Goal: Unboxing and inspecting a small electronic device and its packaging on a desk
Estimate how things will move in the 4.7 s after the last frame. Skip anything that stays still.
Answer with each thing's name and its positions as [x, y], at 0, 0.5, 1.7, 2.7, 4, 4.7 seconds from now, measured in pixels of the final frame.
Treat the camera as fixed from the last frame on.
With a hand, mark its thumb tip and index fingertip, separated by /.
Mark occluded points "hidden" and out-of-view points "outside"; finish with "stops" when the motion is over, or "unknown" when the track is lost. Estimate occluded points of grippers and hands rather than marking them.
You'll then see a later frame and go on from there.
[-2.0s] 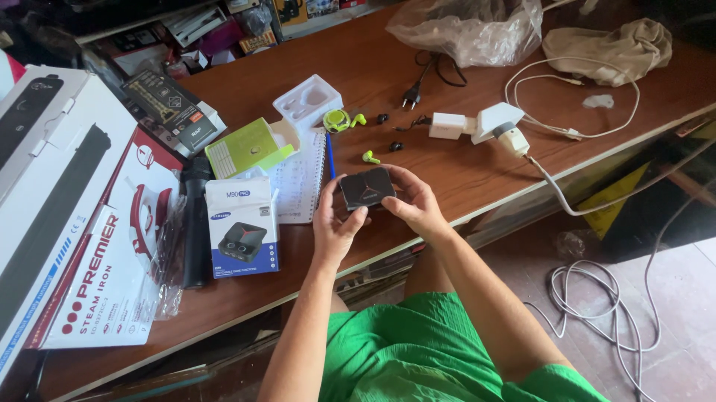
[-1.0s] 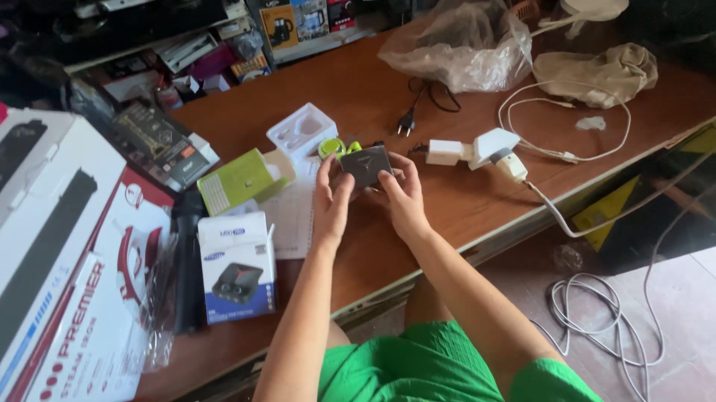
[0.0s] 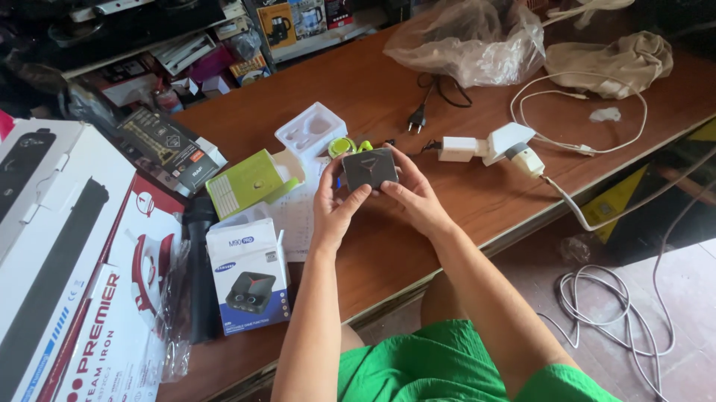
black earbud charging case: [369, 170] [364, 167] [353, 161] [367, 166] stops
left hand: [370, 187]/[345, 153] [361, 180]/[349, 162] [331, 173]/[332, 161] [352, 177]/[348, 161] stops
right hand: [381, 183]/[386, 144] [386, 174]/[383, 153] [406, 184]/[397, 170] [390, 179]/[399, 168] [403, 178]/[408, 168] [394, 183]/[392, 172]

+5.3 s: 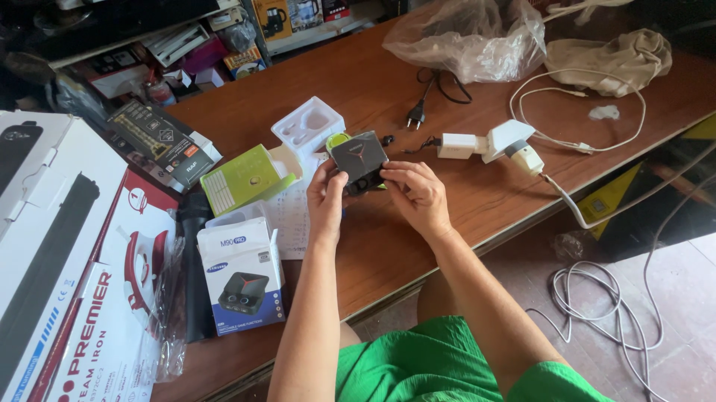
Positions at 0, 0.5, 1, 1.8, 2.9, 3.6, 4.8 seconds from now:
left hand: [345, 171]/[345, 157] [343, 170]/[343, 155] [343, 170]/[343, 156] [348, 171]/[345, 155] [346, 172]/[348, 160] [352, 174]/[352, 156] [360, 177]/[351, 161]
right hand: [383, 180]/[380, 172] [390, 178]/[385, 173] [396, 182]/[385, 171] [386, 179]/[397, 161] [394, 169]/[386, 171] [393, 175]/[388, 177] [378, 183]/[389, 164]

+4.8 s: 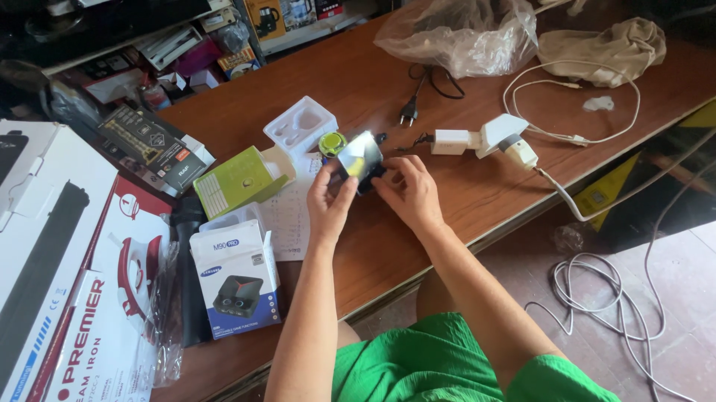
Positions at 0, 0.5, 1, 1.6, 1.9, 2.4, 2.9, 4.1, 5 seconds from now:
left hand: [355, 177]/[345, 161] [353, 178]/[345, 166] [338, 166]/[333, 157] [356, 175]/[347, 163] [356, 174]/[348, 162] [355, 174]/[346, 161] [352, 173]/[344, 161] [357, 174]/[350, 161] [342, 170]/[338, 159]
right hand: [374, 182]/[384, 163] [371, 184]/[385, 171] [376, 183]/[377, 169] [373, 183]/[376, 171] [374, 180]/[375, 172] [373, 187]/[371, 173] [370, 192]/[374, 173] [372, 186]/[375, 174] [383, 186]/[380, 167]

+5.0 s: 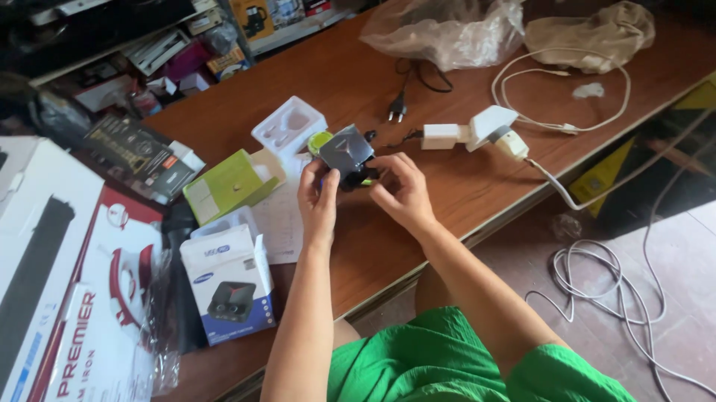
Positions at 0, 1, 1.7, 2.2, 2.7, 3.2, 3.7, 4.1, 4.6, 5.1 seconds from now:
black earbud charging case: [347, 155] [352, 156] [349, 158] [314, 153] [325, 155] [325, 156] [323, 153] [330, 152] stops
black earbud: [370, 174] hidden [345, 181] [323, 172] [328, 178] [327, 179] [332, 173] [341, 174] stops
black earbud: [370, 135] [370, 135] [370, 135] [370, 135] [371, 141] [371, 147] [360, 155] [357, 156] [360, 159] [354, 165]
left hand: [332, 169]/[327, 158] [337, 170]/[333, 156] [325, 168]/[323, 155] [298, 168]/[292, 157] [303, 168]/[302, 154] [305, 170]/[302, 156] [311, 169]/[305, 157] [320, 170]/[314, 160] [327, 173]/[321, 164] [315, 169]/[313, 158]
right hand: [373, 183]/[369, 164] [363, 188]/[355, 182] [380, 166]/[374, 158] [387, 163]/[384, 140] [367, 155]/[361, 149] [371, 155]/[364, 139] [365, 163]/[359, 145] [359, 165]/[358, 148] [358, 165]/[367, 161] [376, 149]/[372, 141]

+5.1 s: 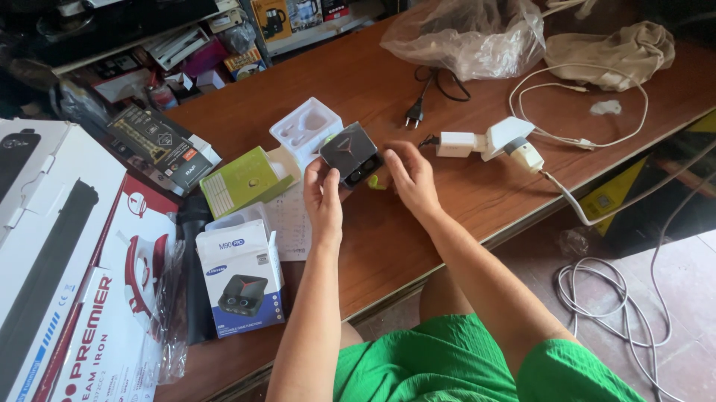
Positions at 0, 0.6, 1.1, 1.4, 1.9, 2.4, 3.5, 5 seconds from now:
black earbud charging case: [350, 154] [352, 151] [365, 161] [369, 158] [370, 159] [368, 165] [357, 166] [351, 167]
left hand: [330, 168]/[328, 158] [355, 172]/[331, 147] [354, 175]/[336, 147] [326, 166]/[341, 151] [315, 169]/[343, 154] [332, 169]/[344, 153] [355, 171]/[341, 153] [354, 171]/[333, 163]
right hand: [391, 152]/[387, 145] [373, 164]/[374, 158] [365, 196]/[386, 126] [365, 196]/[385, 130] [363, 198]/[384, 135] [366, 192]/[380, 145] [367, 177]/[371, 180] [372, 172]/[372, 168]

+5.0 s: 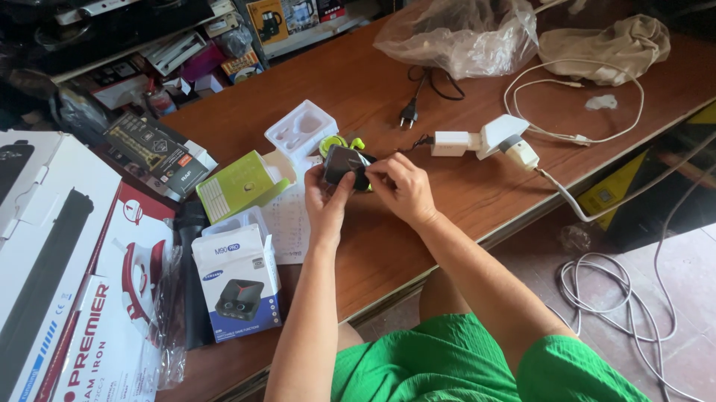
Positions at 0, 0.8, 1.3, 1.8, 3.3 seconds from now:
right hand: [369, 172]/[368, 168] [370, 172]/[372, 167] [367, 177]/[368, 175] [350, 205]/[349, 198] [375, 164]/[377, 173]

